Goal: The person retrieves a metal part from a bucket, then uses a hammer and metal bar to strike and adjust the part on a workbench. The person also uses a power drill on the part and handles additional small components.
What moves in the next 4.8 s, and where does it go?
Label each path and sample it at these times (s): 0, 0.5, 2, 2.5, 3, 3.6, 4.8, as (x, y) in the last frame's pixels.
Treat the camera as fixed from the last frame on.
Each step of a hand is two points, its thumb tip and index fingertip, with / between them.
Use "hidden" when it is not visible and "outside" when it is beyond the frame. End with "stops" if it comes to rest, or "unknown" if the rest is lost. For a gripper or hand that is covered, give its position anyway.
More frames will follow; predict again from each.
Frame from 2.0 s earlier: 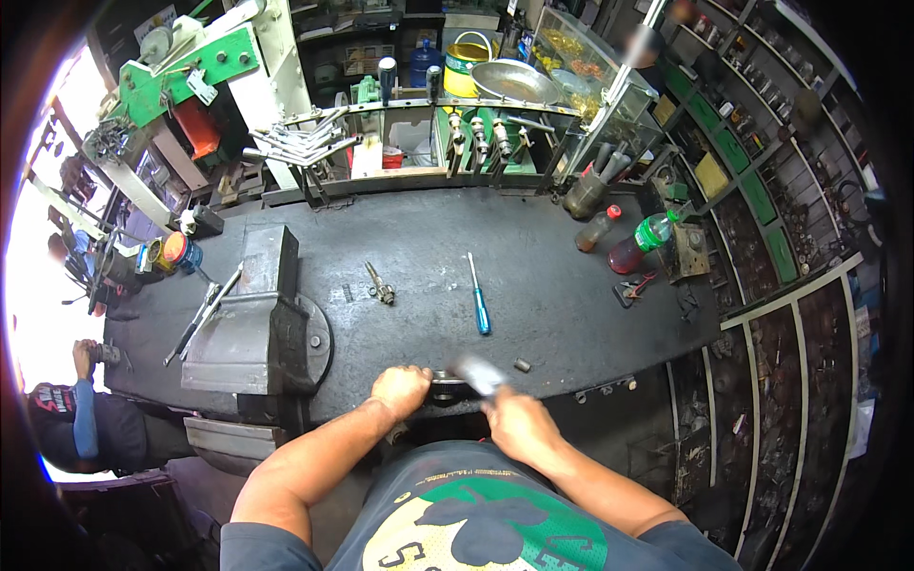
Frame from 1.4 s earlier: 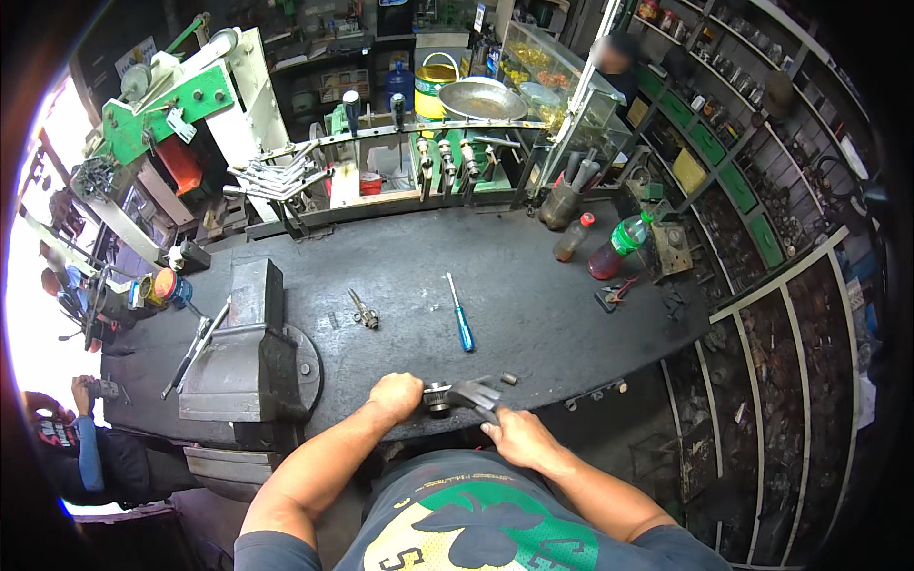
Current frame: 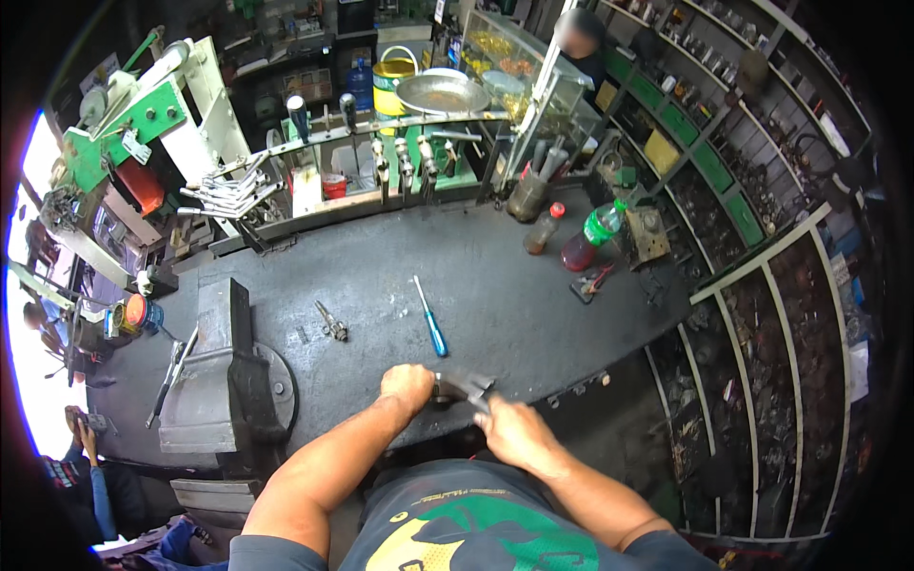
claw hammer with blue handle: (481, 403) (498, 371) (483, 407) (488, 388) (486, 388) (479, 404) (530, 334)
flat metal bar: (453, 380) (451, 388) (454, 388) (447, 382) (448, 384) (454, 384) (387, 394)
left hand: (418, 386)/(417, 389) (414, 392)/(411, 391) (420, 391)/(416, 388) (417, 392)/(414, 391) (417, 392)/(415, 387) (418, 392)/(414, 390) (376, 430)/(369, 418)
right hand: (480, 416)/(496, 412) (487, 383)/(500, 378) (480, 410)/(495, 407) (474, 400)/(487, 397) (472, 401)/(490, 401) (475, 414)/(490, 411) (525, 343)/(534, 329)

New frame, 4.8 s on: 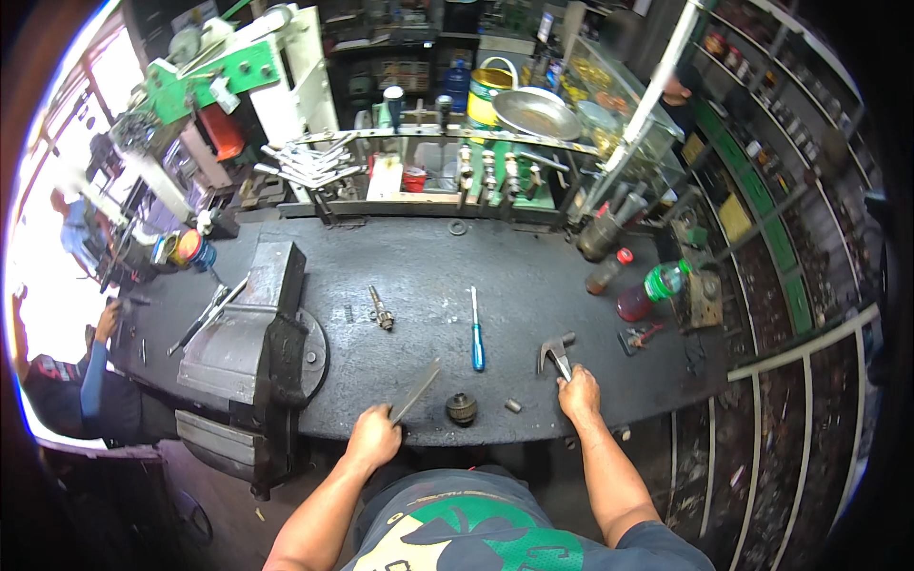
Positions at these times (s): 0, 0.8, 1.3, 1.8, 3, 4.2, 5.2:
flat metal bar: (414, 393) (355, 440) (369, 421) (405, 413) (430, 393) (433, 411) (448, 389)
round metal gear part: (461, 408) (461, 408) (461, 408) (461, 408) (432, 418) hidden (429, 419)
small metal ring: (457, 227) (457, 247) (358, 335) stops
blue-handled screwdriver: (476, 330) (476, 330) (476, 330) (489, 310) (505, 296) stops
left hand: (392, 423)/(389, 411) (354, 470)/(350, 464) (357, 448)/(350, 439) (390, 445)/(381, 428) (449, 430)/(418, 416) (392, 434)/(408, 391) (353, 542)/(349, 542)
right hand: (559, 379)/(572, 368) (462, 250)/(469, 243) (367, 346)/(377, 325) (494, 341)/(515, 316) (456, 412)/(459, 401) (467, 411)/(458, 386) (475, 410)/(482, 403)

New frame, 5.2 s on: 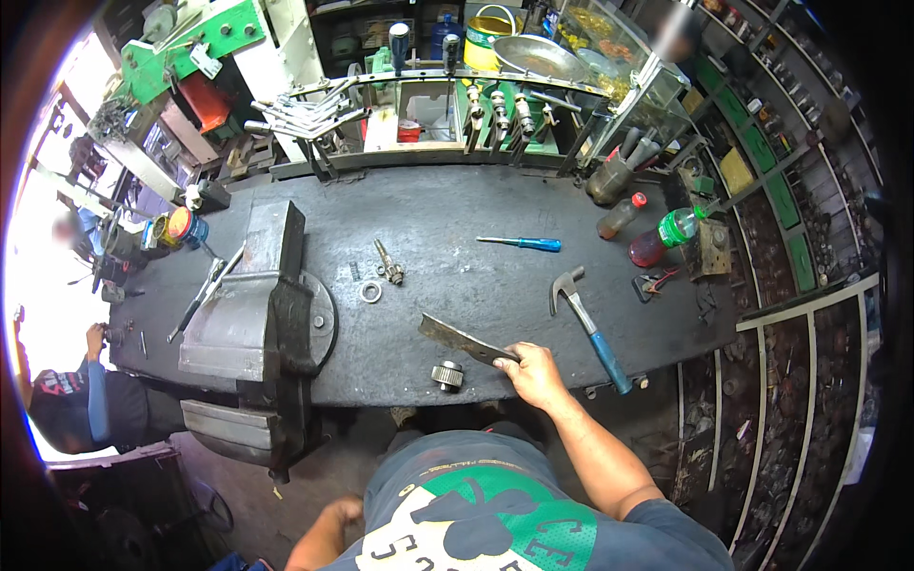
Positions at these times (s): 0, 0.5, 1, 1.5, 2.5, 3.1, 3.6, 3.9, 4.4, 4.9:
flat metal bar: (466, 341) (452, 335) (471, 339) (466, 343) (474, 338) (456, 345) (461, 362) (459, 360) (467, 341) (476, 343)
round metal gear part: (447, 375) (447, 375) (447, 375) (447, 375) (447, 375) (447, 375) (447, 375) (447, 375) (459, 356) (458, 358)
left hand: (375, 512)/(371, 511) (383, 539)/(393, 535) (376, 518)/(379, 525) (303, 487)/(357, 484) (346, 446)/(350, 439) (398, 394)/(395, 351) (419, 364)/(420, 362) (413, 377)/(413, 371) (428, 356)/(425, 352) (432, 351)/(431, 352)
right hand: (495, 362)/(502, 355) (485, 355)/(490, 345) (501, 360)/(507, 352) (500, 362)/(505, 354) (506, 359)/(510, 351) (491, 361)/(494, 354) (484, 375)/(488, 352) (466, 400)/(488, 380) (447, 367)/(471, 363) (573, 317)/(586, 312)

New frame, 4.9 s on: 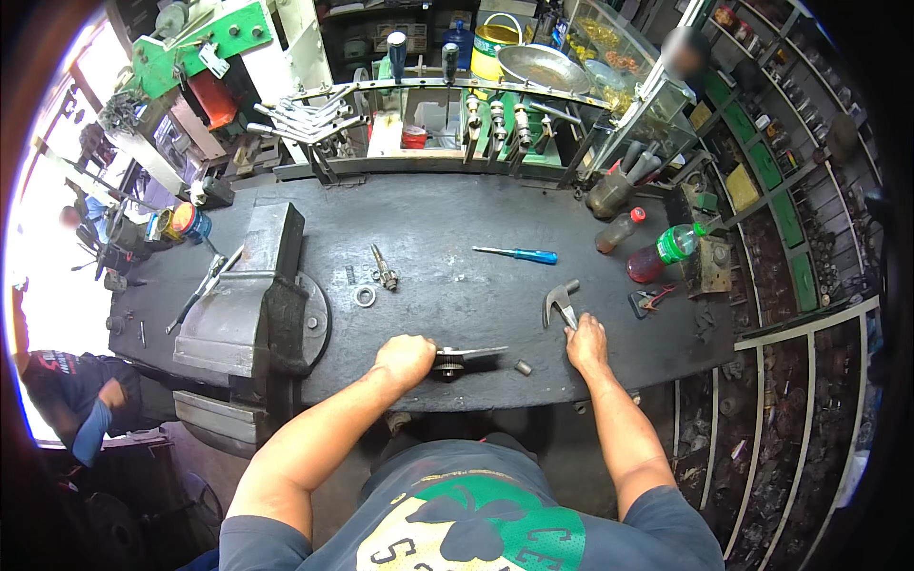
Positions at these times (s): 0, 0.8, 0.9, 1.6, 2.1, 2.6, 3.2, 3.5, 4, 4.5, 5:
claw hammer with blue handle: (577, 330) (504, 316) (536, 311) (483, 372) (502, 322) (539, 312) (484, 384) (527, 344) (499, 373) (511, 384) (489, 375)
right hand: (565, 330)/(579, 325) (492, 337)/(509, 319) (508, 331)/(523, 314) (476, 383)/(494, 379) (486, 339)/(507, 322) (506, 323)/(522, 307) (486, 401)/(500, 395) (498, 349)/(504, 347) (486, 380)/(501, 369) (499, 393)/(516, 395) (483, 391)/(497, 380)

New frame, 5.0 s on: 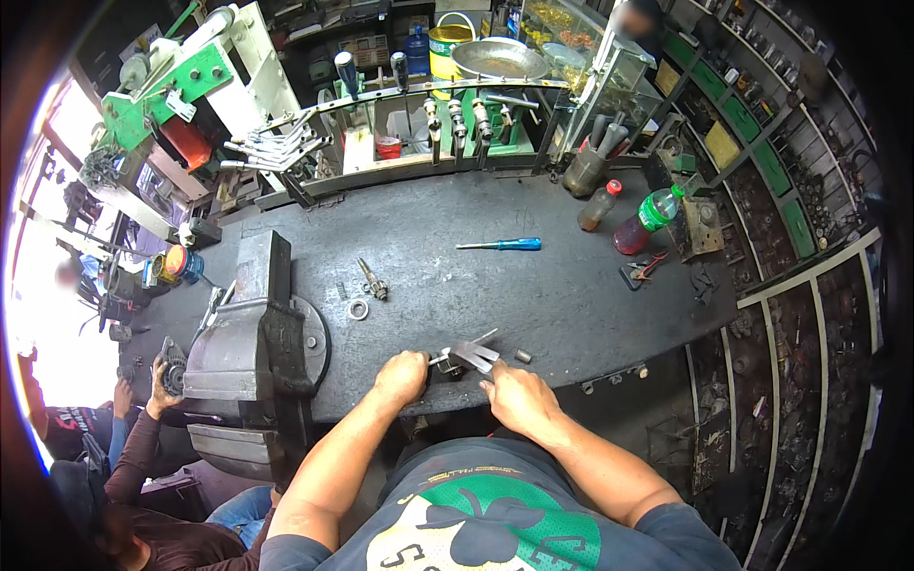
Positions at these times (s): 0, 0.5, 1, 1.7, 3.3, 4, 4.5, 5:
claw hammer with blue handle: (488, 368) (497, 361) (498, 370) (494, 369) (500, 349) (534, 383) (501, 348) (492, 379)
left hand: (417, 371)/(419, 367) (433, 365)/(433, 369) (431, 362)/(431, 362) (430, 368)/(429, 361) (424, 350)/(422, 344) (414, 368)/(420, 362) (423, 372)/(422, 369) (432, 372)/(430, 365)
right hand: (486, 384)/(499, 372) (495, 374)/(511, 364) (491, 383)/(507, 376) (488, 383)/(505, 375) (492, 364)/(511, 358) (521, 393)/(535, 390) (487, 364)/(496, 350) (489, 384)/(505, 375)

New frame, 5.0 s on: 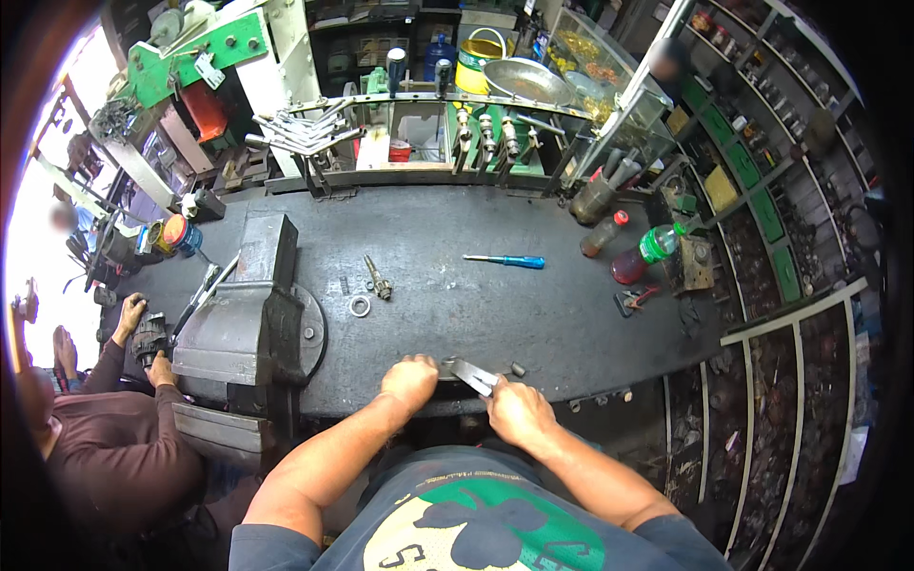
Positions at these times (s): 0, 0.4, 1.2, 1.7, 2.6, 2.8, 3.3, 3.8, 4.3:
claw hammer with blue handle: (487, 387) (499, 379) (502, 393) (504, 390) (511, 372) (504, 393) (498, 396) (545, 377) (560, 359)
flat metal bar: (454, 373) (458, 372) (475, 367) (481, 367) (468, 367) (481, 366) (481, 368) (464, 329) (402, 360)
left hand: (422, 377)/(420, 370) (428, 376)/(427, 370) (433, 373)/(431, 368) (435, 376)/(432, 371) (435, 369)/(431, 365) (439, 368)/(436, 363) (439, 369)/(436, 366) (443, 354)/(431, 356) (399, 393)/(391, 397)
right hand: (484, 392)/(499, 385) (491, 390)/(507, 386) (493, 393)/(504, 385) (497, 400)/(511, 393) (494, 379)/(513, 380) (498, 389)/(508, 385) (493, 402)/(512, 399) (529, 379)/(543, 382) (482, 378)/(504, 337)

